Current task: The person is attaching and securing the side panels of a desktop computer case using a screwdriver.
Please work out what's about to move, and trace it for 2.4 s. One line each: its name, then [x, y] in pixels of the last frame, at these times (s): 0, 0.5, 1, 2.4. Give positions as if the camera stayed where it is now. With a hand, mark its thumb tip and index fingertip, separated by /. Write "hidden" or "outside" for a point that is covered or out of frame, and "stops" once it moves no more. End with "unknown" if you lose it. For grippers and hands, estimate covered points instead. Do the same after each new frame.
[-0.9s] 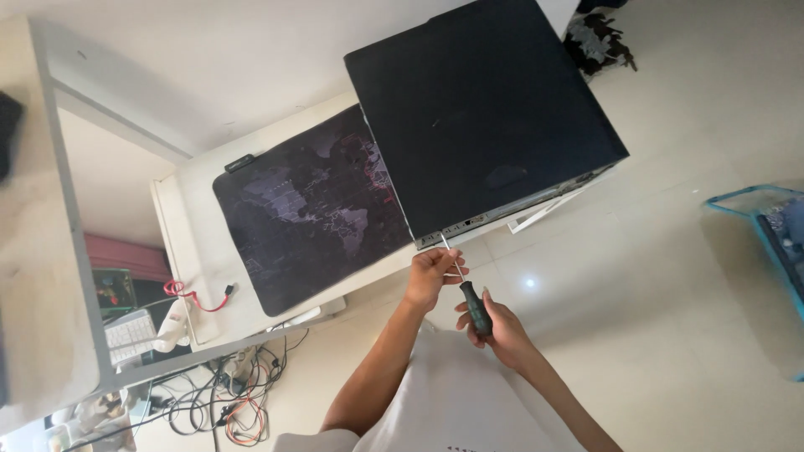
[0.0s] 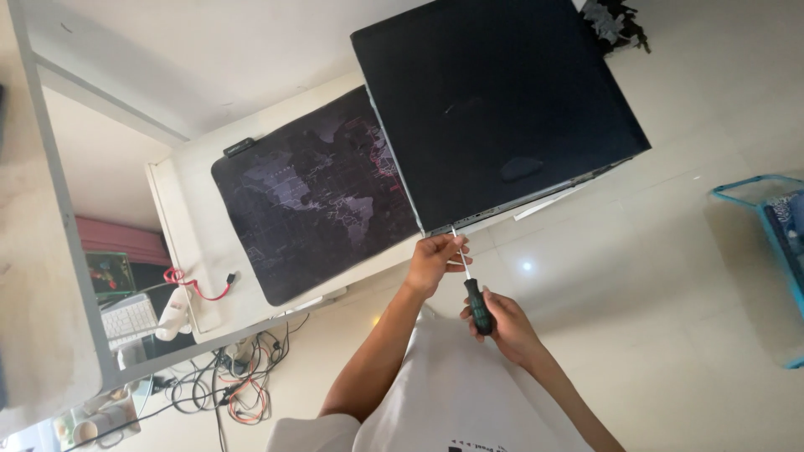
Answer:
screwdriver with dark green handle: [472, 288] [479, 283] [508, 309] [646, 260]
left hand: [462, 238]/[466, 241] [396, 194]/[404, 208] [363, 143]/[357, 144] [628, 201]/[625, 201]
right hand: [484, 288]/[469, 303] [488, 285]/[476, 299] [520, 308]/[499, 319] [657, 265]/[643, 280]

